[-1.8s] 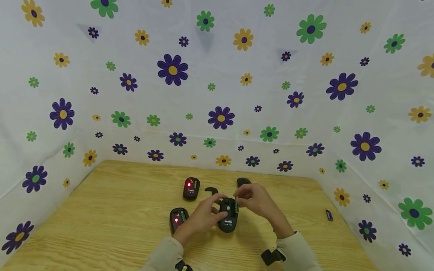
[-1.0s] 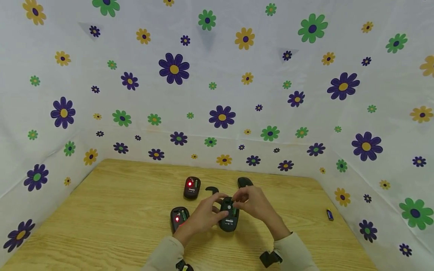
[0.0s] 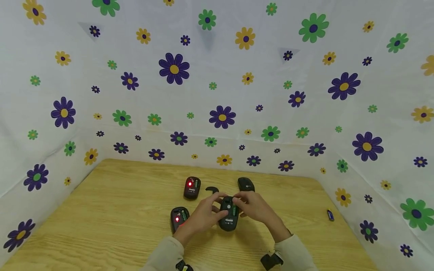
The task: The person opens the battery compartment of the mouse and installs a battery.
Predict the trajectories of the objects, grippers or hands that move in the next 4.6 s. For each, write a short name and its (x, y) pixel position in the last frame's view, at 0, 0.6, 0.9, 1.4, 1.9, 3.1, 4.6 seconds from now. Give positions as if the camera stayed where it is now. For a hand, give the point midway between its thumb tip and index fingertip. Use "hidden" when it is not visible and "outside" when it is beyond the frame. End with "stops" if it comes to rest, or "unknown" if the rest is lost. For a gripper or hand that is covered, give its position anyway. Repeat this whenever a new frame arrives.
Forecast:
black wireless mouse: (229, 214) (230, 213) (230, 213) (230, 213) (231, 214) (235, 217) (245, 224)
green battery: (235, 210) (236, 210) (236, 210) (236, 211) (236, 212) (240, 214) (250, 221)
left hand: (230, 201) (231, 202) (230, 201) (231, 201) (232, 202) (236, 204) (245, 211)
right hand: (233, 198) (233, 199) (233, 199) (233, 199) (234, 200) (238, 203) (247, 210)

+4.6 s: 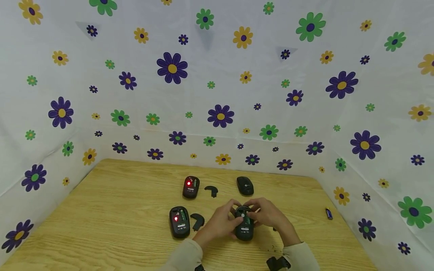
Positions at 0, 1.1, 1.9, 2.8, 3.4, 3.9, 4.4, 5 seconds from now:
black wireless mouse: (244, 223) (248, 229) (250, 231) stops
green battery: (248, 220) (252, 225) stops
left hand: (244, 210) (249, 217) (249, 218) (249, 219) (249, 219) (249, 219) (241, 205) (240, 183)
right hand: (245, 209) (251, 215) (252, 216) (252, 217) (252, 217) (252, 217) (253, 211) (253, 185)

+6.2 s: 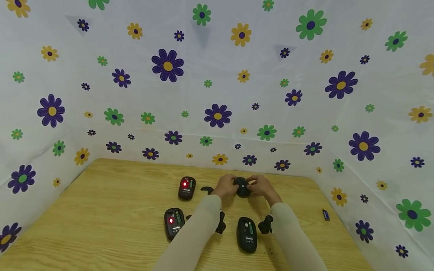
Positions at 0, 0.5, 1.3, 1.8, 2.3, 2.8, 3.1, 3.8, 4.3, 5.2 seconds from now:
black wireless mouse: (242, 187) (243, 187) (240, 184) (236, 184) (235, 187) (234, 191) (235, 190) (234, 194) (230, 198) (227, 204)
left hand: (238, 180) (242, 181) (240, 178) (236, 177) (233, 180) (232, 183) (230, 182) (229, 189) (228, 191) (226, 195)
right hand: (247, 183) (247, 183) (246, 180) (243, 183) (240, 188) (238, 190) (238, 189) (239, 188) (236, 190) (231, 193)

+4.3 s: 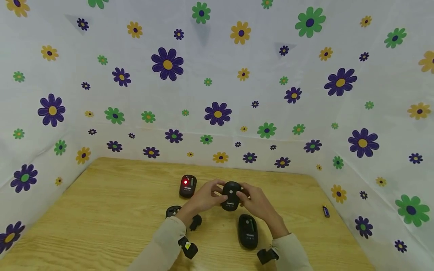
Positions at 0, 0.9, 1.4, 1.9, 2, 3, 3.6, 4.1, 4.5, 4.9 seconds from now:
black wireless mouse: (231, 196) (228, 202) (228, 204) (227, 205) (227, 204) (229, 205) (228, 205) (228, 207) stops
black battery cover: (233, 185) (230, 189) (229, 191) (229, 192) (229, 192) (230, 191) (230, 190) (233, 188) (235, 186) (246, 186)
left hand: (229, 189) (226, 193) (226, 195) stops
right hand: (236, 188) (231, 191) (230, 193) (229, 194) (228, 194) (231, 193) (231, 191) (234, 187) (236, 185) (247, 184)

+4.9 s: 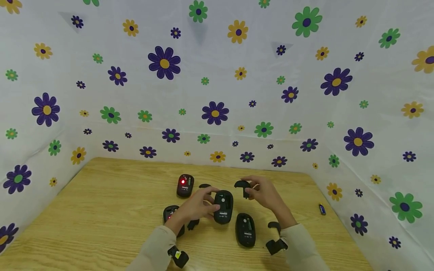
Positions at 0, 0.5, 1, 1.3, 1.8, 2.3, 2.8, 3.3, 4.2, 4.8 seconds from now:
black battery cover: (243, 185) (252, 186) (257, 188) (260, 189) (264, 192) (267, 194) stops
right hand: (244, 183) (252, 184) (257, 186) (260, 188) (263, 190) (267, 192) (269, 193) (269, 194) (271, 192) (294, 193)

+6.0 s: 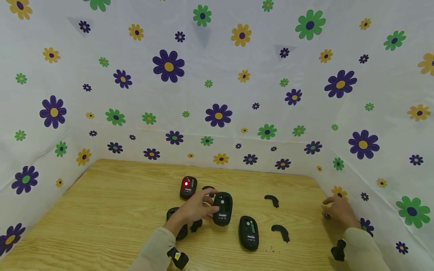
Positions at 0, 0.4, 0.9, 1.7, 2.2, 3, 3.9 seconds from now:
blue battery: (327, 215) (325, 213) (323, 212) (303, 201) (281, 194) (262, 193) (249, 197)
right hand: (322, 205) (322, 206) (319, 206) (298, 194) (277, 187) (259, 187) (246, 188)

